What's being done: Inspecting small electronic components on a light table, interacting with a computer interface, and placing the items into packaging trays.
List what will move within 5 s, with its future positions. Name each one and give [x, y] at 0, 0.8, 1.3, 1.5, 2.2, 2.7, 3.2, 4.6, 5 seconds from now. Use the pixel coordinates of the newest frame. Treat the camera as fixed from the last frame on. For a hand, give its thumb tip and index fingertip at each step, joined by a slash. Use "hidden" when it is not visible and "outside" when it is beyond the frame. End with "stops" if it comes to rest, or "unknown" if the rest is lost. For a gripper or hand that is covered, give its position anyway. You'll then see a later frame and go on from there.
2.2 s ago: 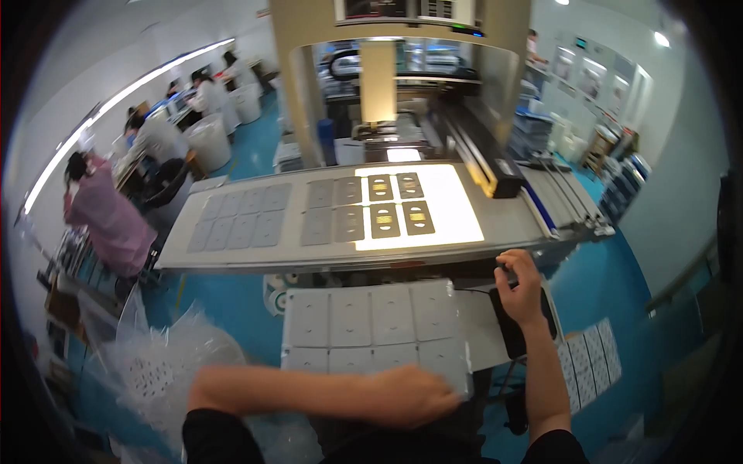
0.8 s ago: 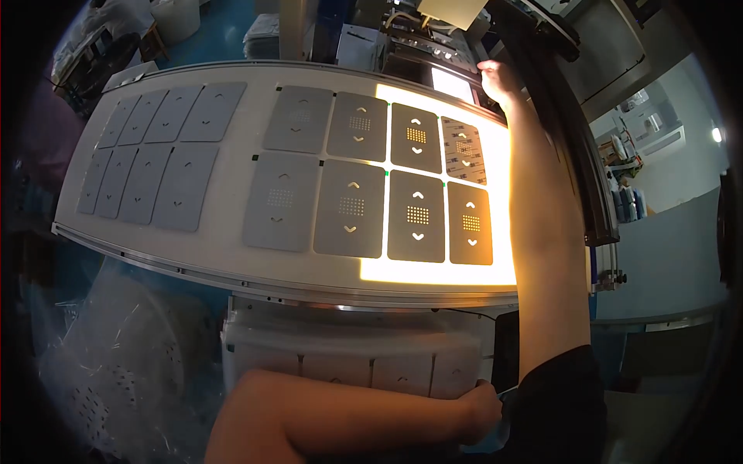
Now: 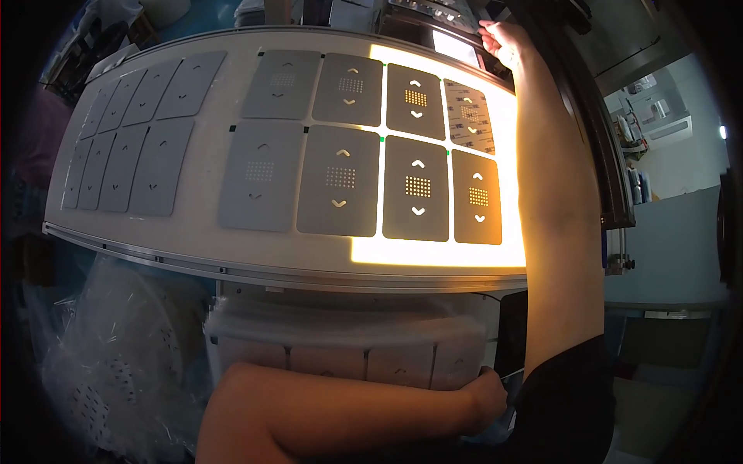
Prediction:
thin metal pick: [511, 375] [512, 373] [513, 372] [513, 371] [511, 372] [511, 372] [519, 375] [559, 373] hidden
left hand: [475, 417]/[472, 409] [480, 417]/[474, 411] [480, 417]/[477, 408] [479, 418]/[475, 410] [482, 416]/[478, 408] [483, 415]/[479, 409] [472, 411]/[469, 399] [532, 364]/[537, 358] [522, 380]/[527, 378]
right hand: [487, 25]/[478, 23] [478, 22]/[478, 21] [477, 22]/[486, 24] [478, 23]/[485, 26] [477, 13]/[478, 17] [479, 8]/[479, 14] outside [550, 404]/[547, 399] [547, 395]/[550, 388]

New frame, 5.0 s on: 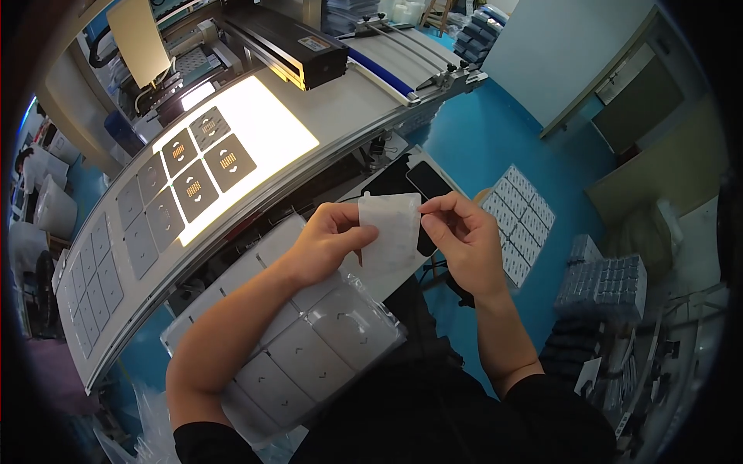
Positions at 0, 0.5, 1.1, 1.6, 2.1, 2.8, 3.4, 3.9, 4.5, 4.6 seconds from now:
translucent white adhesive sheet: [389, 230] [390, 240] [385, 242] [399, 247] [127, 335] hidden hidden hidden hidden hidden
black computer mouse: hidden hidden hidden hidden hidden [413, 194] [400, 207] stops
left hand: [376, 231]/[394, 226] [378, 241]/[400, 232] [371, 231]/[390, 225] [386, 270]/[403, 251] [146, 367]/[117, 340] outside [337, 435]/[335, 433] [333, 435]/[328, 432] stops
right hand: [424, 223]/[421, 215] [413, 227]/[415, 221] [413, 216]/[422, 218] [418, 223]/[424, 219] [404, 201]/[405, 185] [406, 195]/[406, 177] [399, 214]/[394, 197] stops

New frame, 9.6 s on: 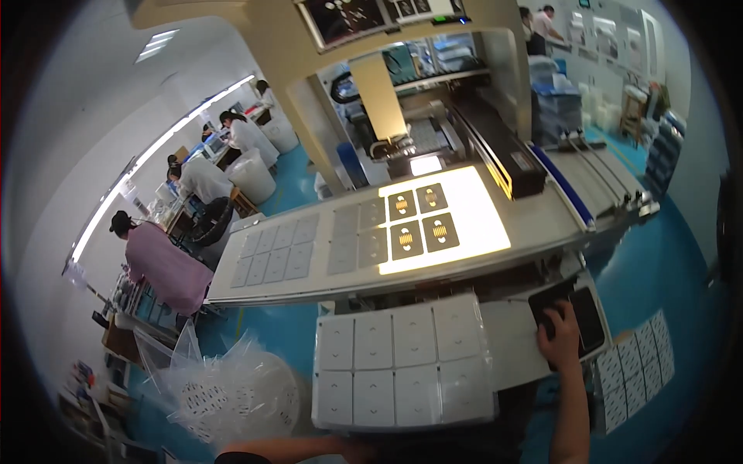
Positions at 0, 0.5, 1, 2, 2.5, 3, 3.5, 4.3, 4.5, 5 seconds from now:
left hand: outside/[365, 460] outside/[390, 460] outside/[380, 463] outside outside/[367, 462] outside/[362, 463] outside stops

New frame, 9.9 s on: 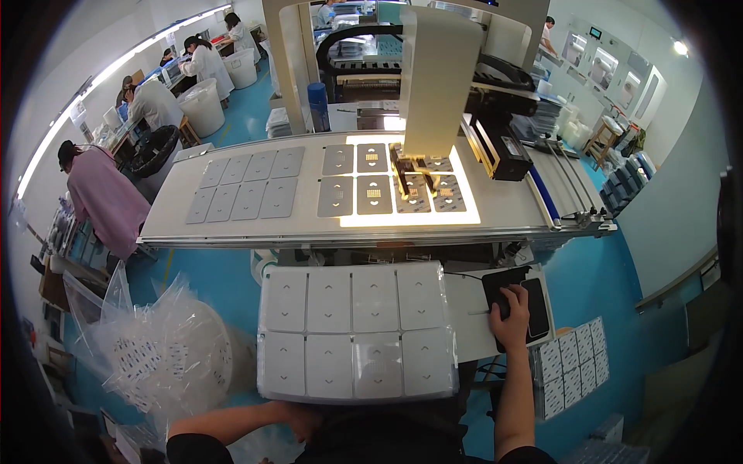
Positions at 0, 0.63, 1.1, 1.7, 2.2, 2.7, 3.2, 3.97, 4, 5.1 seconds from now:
black computer mouse: [504, 305] [504, 304] [514, 298] [516, 294] [515, 298] [510, 304] [507, 305] [510, 300] [509, 299] [500, 307]
left hand: [308, 437]/[304, 434] [327, 433]/[329, 430] [309, 393]/[311, 393] [230, 380]/[228, 378] [240, 384]/[237, 382] [239, 381]/[232, 376] [235, 379]/[234, 377] [232, 383]/[234, 382] [232, 384]/[233, 383] [242, 387]/[236, 383]
right hand: [498, 308]/[504, 292] [498, 308]/[504, 292] [510, 291]/[515, 277] [512, 291]/[518, 277] [513, 293]/[518, 278] [506, 303]/[513, 288] [503, 305]/[511, 288] [505, 297]/[509, 282] [506, 297]/[510, 282] [495, 312]/[499, 298]

